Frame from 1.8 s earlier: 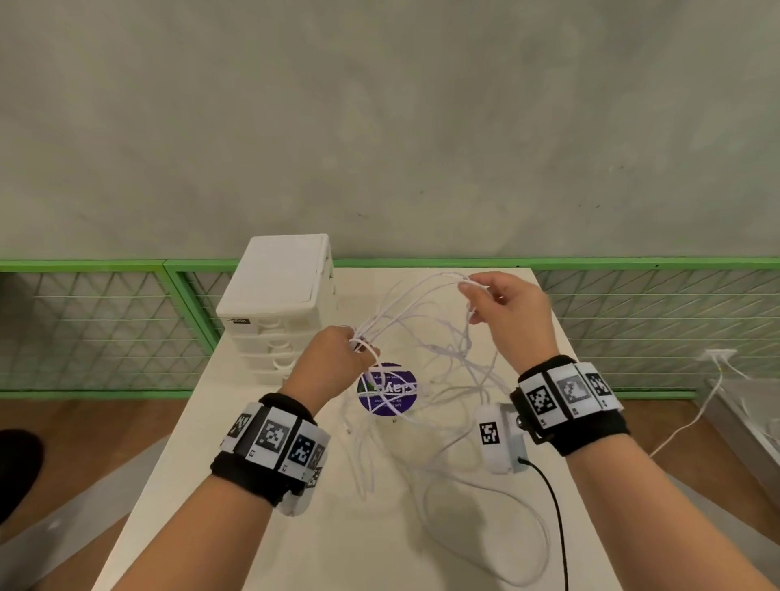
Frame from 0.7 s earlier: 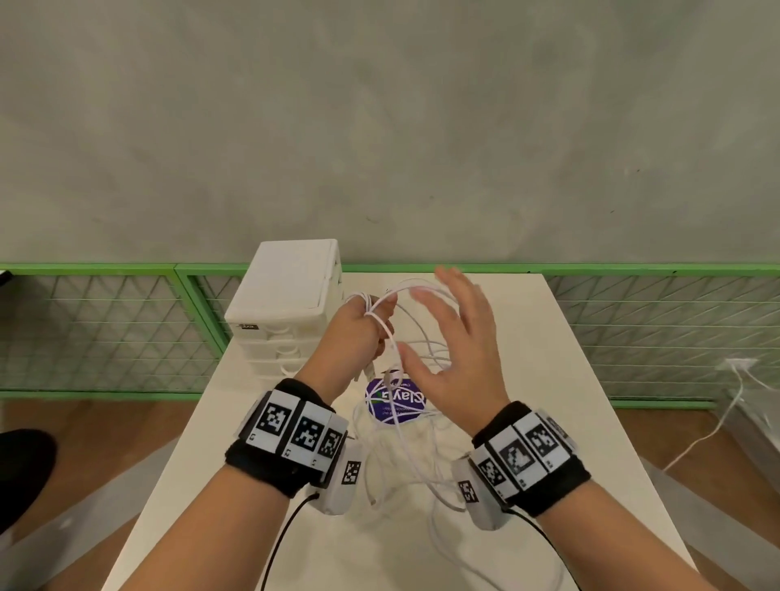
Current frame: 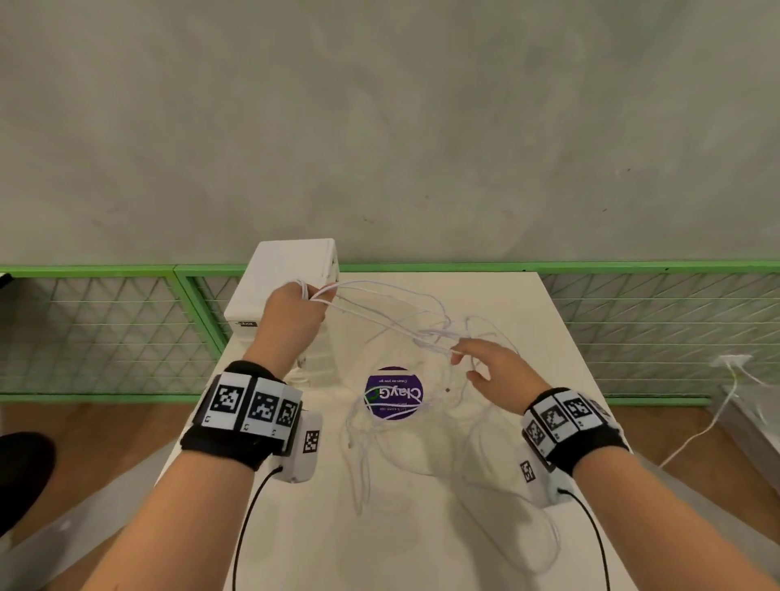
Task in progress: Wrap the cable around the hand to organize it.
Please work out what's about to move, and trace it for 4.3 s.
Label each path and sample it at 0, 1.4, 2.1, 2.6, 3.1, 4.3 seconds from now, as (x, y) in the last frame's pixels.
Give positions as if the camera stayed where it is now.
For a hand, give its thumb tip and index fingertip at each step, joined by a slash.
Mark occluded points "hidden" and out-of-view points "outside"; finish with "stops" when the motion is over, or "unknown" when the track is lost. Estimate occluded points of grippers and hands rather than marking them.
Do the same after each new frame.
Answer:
white cable bundle: (414, 341) (415, 325) (405, 358) (421, 360) (413, 352) (405, 369)
left hand: (331, 283)/(321, 305) (400, 242)/(417, 297) (393, 307)/(377, 336) (414, 326)/(411, 367) (401, 334)/(391, 349) (384, 344)/(364, 373)
right hand: (472, 373)/(453, 363) (420, 333)/(415, 343) (427, 357)/(401, 349) (432, 350)/(433, 344) (425, 350)/(419, 333) (438, 342)/(421, 343)

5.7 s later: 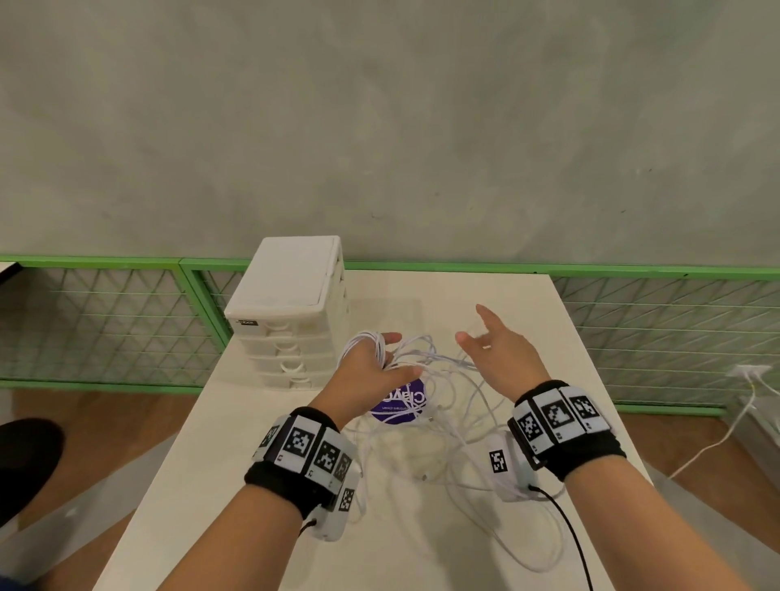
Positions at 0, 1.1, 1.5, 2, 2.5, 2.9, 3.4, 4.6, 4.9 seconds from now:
white cable bundle: (424, 372) (416, 388) (408, 387) (417, 373) (430, 371) (447, 368) (428, 374) (396, 370) (403, 373)
left hand: (422, 367)/(403, 342) (379, 355)/(362, 372) (375, 343)/(349, 365) (406, 351)/(386, 376) (438, 403)/(406, 409) (456, 411)/(434, 421) (413, 420)/(389, 416) (374, 319)/(370, 341) (380, 323)/(386, 350)
right hand: (459, 332)/(474, 308) (451, 366)/(457, 359) (430, 403)/(428, 432) (406, 413)/(415, 415) (418, 393)/(398, 379) (444, 369)/(428, 351) (455, 376)/(434, 363) (506, 402)/(504, 403) (484, 359)/(468, 330)

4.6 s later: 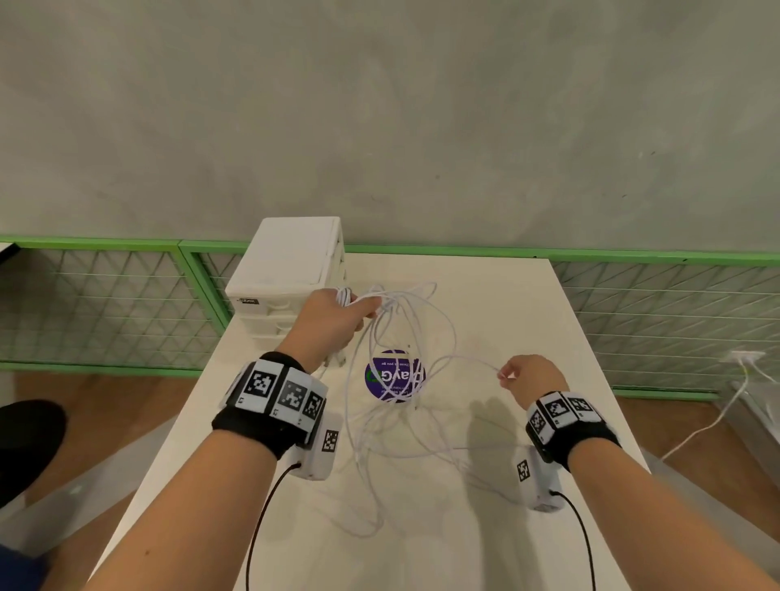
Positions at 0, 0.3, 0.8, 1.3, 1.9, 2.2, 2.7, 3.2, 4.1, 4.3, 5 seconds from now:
white cable bundle: (396, 347) (403, 350) (399, 351) (400, 354) (418, 340) (413, 357) (401, 354) (404, 346) (410, 346) (407, 337) (408, 352)
left hand: (375, 296)/(370, 317) (381, 299)/(387, 326) (397, 311)/(400, 338) (396, 317)/(396, 342) (345, 306)/(348, 326) (382, 298)/(385, 324) (398, 282)/(402, 305) (399, 291)/(375, 314) (416, 283)/(404, 321) (416, 270)/(403, 305) (409, 285)/(399, 314)
right hand: (504, 380)/(501, 382) (483, 338)/(467, 309) (399, 321)/(407, 294) (410, 335)/(409, 308) (487, 289)/(483, 281) (460, 324)/(443, 285) (406, 337)/(391, 333) (401, 330)/(435, 281) (414, 310)/(397, 286) (382, 357)/(388, 305) (416, 310)/(402, 299)

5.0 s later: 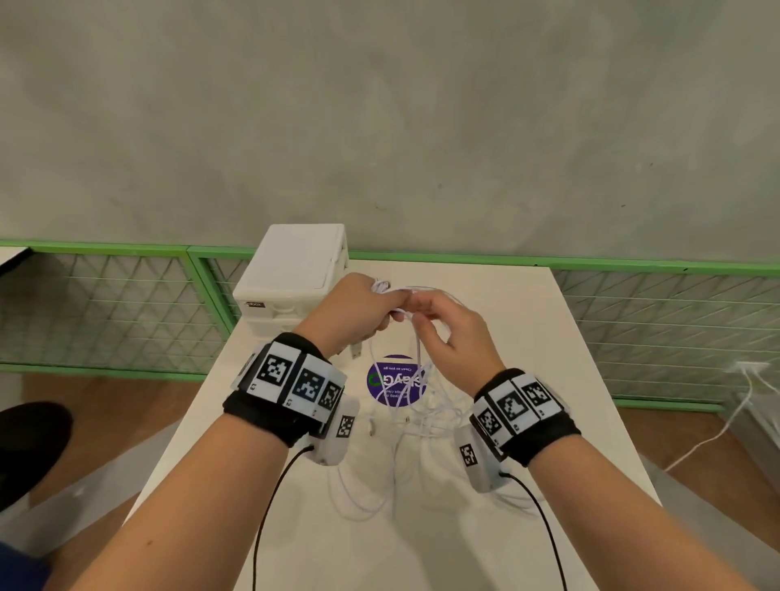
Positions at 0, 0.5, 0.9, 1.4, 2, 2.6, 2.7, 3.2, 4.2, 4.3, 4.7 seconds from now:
white cable bundle: (408, 353) (419, 345) (413, 351) (428, 347) (404, 306) (391, 335) (393, 337) (406, 342) stops
left hand: (410, 289)/(399, 317) (393, 257)/(389, 280) (403, 277)/(396, 303) (442, 294)/(425, 363) (333, 178)/(372, 201) (393, 286)/(380, 308) (401, 298)/(384, 323) (415, 332)/(395, 340) (399, 306)/(391, 324) (398, 301)/(393, 322) (382, 301)/(373, 316)
right hand: (416, 313)/(403, 303) (424, 370)/(419, 386) (409, 320)/(434, 251) (429, 268)/(419, 269) (412, 339)/(402, 340) (394, 339)/(398, 343) (399, 340)/(398, 338) (423, 333)/(432, 304) (424, 319)/(413, 314) (428, 326)/(405, 313) (457, 349)/(446, 363)

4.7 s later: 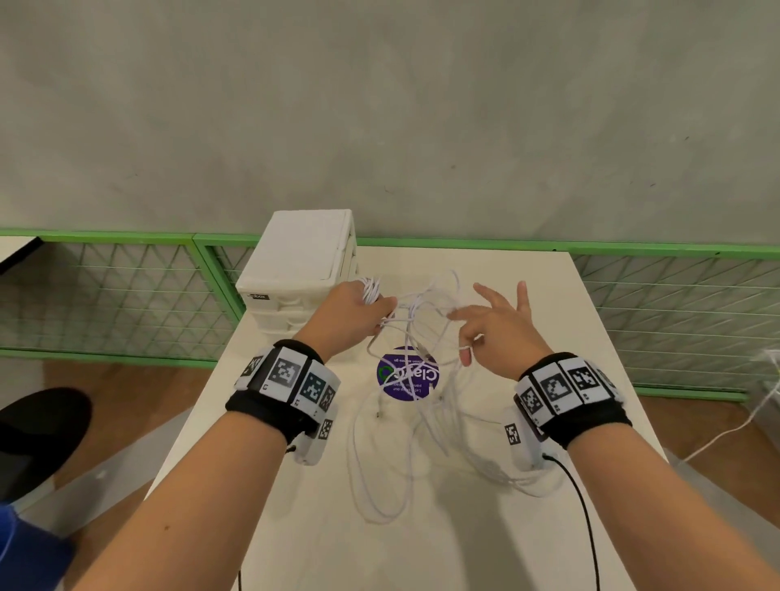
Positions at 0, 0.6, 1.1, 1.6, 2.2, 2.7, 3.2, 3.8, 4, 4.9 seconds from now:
white cable bundle: (414, 341) (421, 341) (420, 348) (413, 350) (418, 351) (422, 346) (426, 345) (423, 355) (422, 360) (428, 353)
left hand: (392, 294)/(383, 309) (396, 317)/(390, 334) (416, 317)/(401, 335) (411, 303)/(392, 322) (418, 311)/(400, 326) (417, 300)/(399, 321) (426, 329)/(403, 337) (406, 322)/(380, 339) (413, 327)/(384, 342) (405, 321)/(378, 339)
right hand: (472, 344)/(461, 360) (472, 330)/(482, 347) (431, 331)/(438, 324) (434, 327)/(442, 323) (432, 333)/(436, 340) (443, 324)/(459, 337) (437, 325)/(425, 322) (489, 310)/(482, 316) (464, 297)/(442, 277) (534, 301)/(515, 286)

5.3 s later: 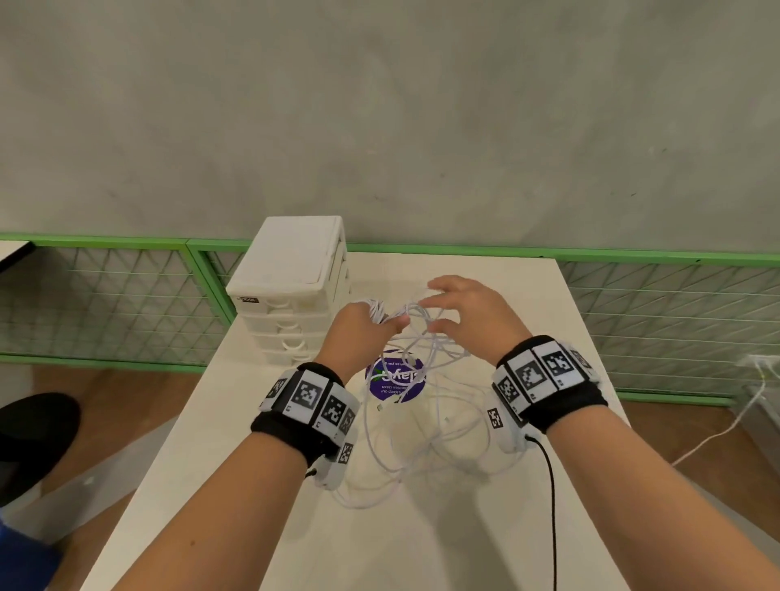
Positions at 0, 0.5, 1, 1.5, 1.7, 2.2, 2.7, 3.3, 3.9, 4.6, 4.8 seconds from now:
white cable bundle: (412, 345) (415, 352) (397, 351) (402, 337) (392, 334) (388, 336) (405, 350) (384, 371) (378, 333) (381, 344) (374, 339)
left hand: (407, 311)/(382, 327) (406, 325)/(388, 333) (357, 335)/(345, 347) (380, 310)/(366, 321) (358, 310)/(349, 326) (362, 311)/(351, 324) (420, 332)/(379, 345) (348, 355)/(331, 365) (376, 307)/(341, 328) (368, 313)/(334, 331) (345, 315)/(320, 333)
right hand: (428, 323)/(420, 300) (427, 316)/(430, 316) (545, 266)/(542, 281) (455, 300)/(436, 277) (447, 313)/(436, 313) (476, 298)/(462, 267) (419, 312)/(408, 292) (546, 240)/(528, 234) (408, 315)/(390, 326) (420, 318)/(432, 352) (464, 290)/(465, 311)

